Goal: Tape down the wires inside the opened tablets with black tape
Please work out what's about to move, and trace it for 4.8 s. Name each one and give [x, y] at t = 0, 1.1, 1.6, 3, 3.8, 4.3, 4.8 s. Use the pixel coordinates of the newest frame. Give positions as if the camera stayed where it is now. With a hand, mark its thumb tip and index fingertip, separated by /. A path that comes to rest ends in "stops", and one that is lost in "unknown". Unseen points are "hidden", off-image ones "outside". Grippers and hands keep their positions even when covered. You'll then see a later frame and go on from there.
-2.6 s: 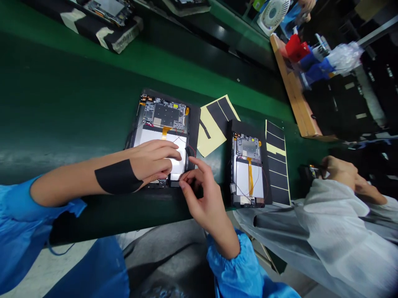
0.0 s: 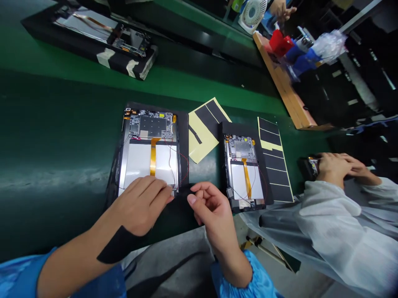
small black wired speaker: [183, 191] [174, 190] [175, 188] [166, 192] [172, 193] [179, 195] [183, 194]
left hand: [167, 194]/[171, 191] [164, 206]/[172, 204] [165, 202]/[171, 190] [147, 196]/[164, 193] [156, 197]/[168, 195] [166, 200]/[176, 197] [170, 201]/[179, 197]
right hand: [188, 193]/[190, 192] [177, 186]/[176, 190] [175, 186]/[177, 189] [165, 212]/[168, 186] [181, 199]/[173, 186] [188, 204]/[179, 189] [190, 197]/[184, 192]

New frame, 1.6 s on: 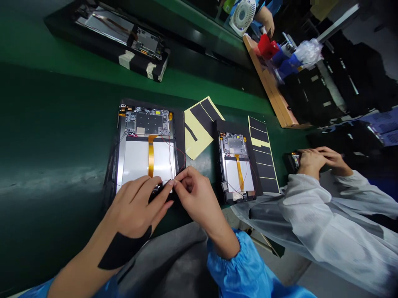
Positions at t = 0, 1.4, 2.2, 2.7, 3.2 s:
small black wired speaker: [173, 184] [165, 187] [171, 188] [177, 190] [181, 189]
left hand: [164, 197]/[170, 185] [145, 192]/[163, 189] [154, 193]/[167, 190] [165, 195]/[174, 192] [169, 196]/[177, 191]
right hand: [173, 181]/[175, 184] [165, 206]/[166, 182] [180, 193]/[171, 182] [186, 198]/[178, 184] [188, 191]/[182, 187]

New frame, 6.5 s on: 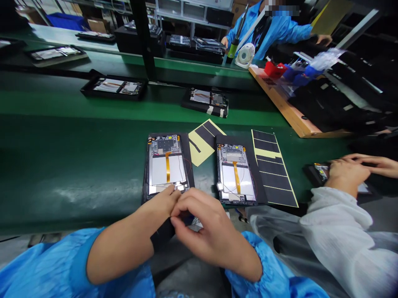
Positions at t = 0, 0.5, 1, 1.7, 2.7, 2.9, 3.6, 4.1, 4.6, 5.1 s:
right hand: [176, 217]/[172, 223] [180, 223]/[178, 229] [212, 199]/[210, 203] [186, 180]/[191, 167] [189, 181]/[189, 168] [188, 183]/[190, 168] [187, 185]/[192, 166] [185, 185]/[190, 168] [187, 189]/[189, 170] [187, 190]/[189, 170]

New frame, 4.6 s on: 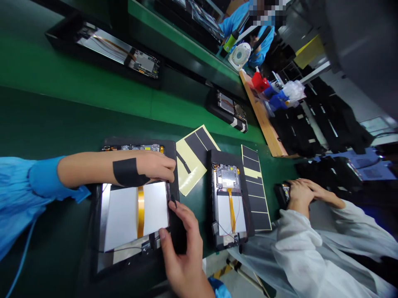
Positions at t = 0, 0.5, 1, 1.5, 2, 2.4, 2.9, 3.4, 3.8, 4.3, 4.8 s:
strip of black tape: [173, 194] [174, 191] [175, 199] [175, 197] [175, 197] [172, 196] [165, 193] [166, 192] [167, 189] [168, 194] [168, 194]
left hand: [167, 174]/[169, 184] [171, 173]/[172, 183] [167, 188]/[162, 198] [177, 177]/[170, 183] [166, 190]/[162, 201] [166, 179]/[162, 192] [169, 174]/[163, 187] [165, 173]/[166, 189] stops
right hand: [168, 234]/[175, 209] [167, 234]/[175, 207] [167, 236]/[179, 210] [167, 235]/[177, 209] [167, 234]/[179, 208] [181, 213]/[185, 207] [170, 194]/[169, 192] [170, 190]/[168, 190] [167, 188]/[168, 184] [174, 202]/[168, 196] [168, 221]/[159, 214]

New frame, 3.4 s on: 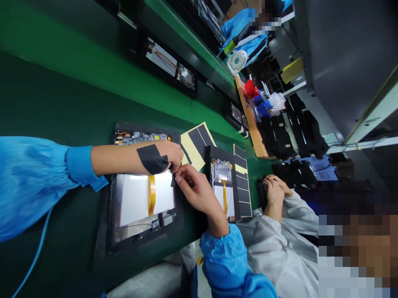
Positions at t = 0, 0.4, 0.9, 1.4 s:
right hand: [176, 178]/[175, 178] [173, 176]/[174, 173] [180, 189]/[174, 183] [177, 203]/[169, 198]

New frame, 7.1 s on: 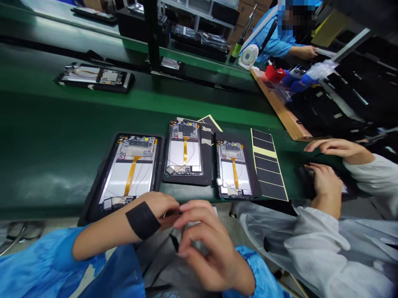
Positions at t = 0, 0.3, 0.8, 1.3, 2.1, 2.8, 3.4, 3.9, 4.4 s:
small black wired speaker: [170, 170] [170, 170] [186, 176] [214, 173] [206, 176] [195, 177] stops
left hand: [179, 206]/[172, 211] [164, 173]/[168, 170] [170, 174]/[177, 170] [191, 179]/[197, 176] [191, 170]/[189, 176] [188, 167]/[190, 170] [190, 168]/[191, 170] [190, 169]/[192, 171] [189, 168]/[189, 172]
right hand: [183, 241]/[181, 246] [205, 197]/[231, 171] [189, 182]/[204, 159] [218, 169]/[234, 154] [210, 171]/[221, 157] [199, 174]/[205, 158] [199, 173]/[205, 157] [198, 174]/[208, 156] [200, 180]/[206, 163]

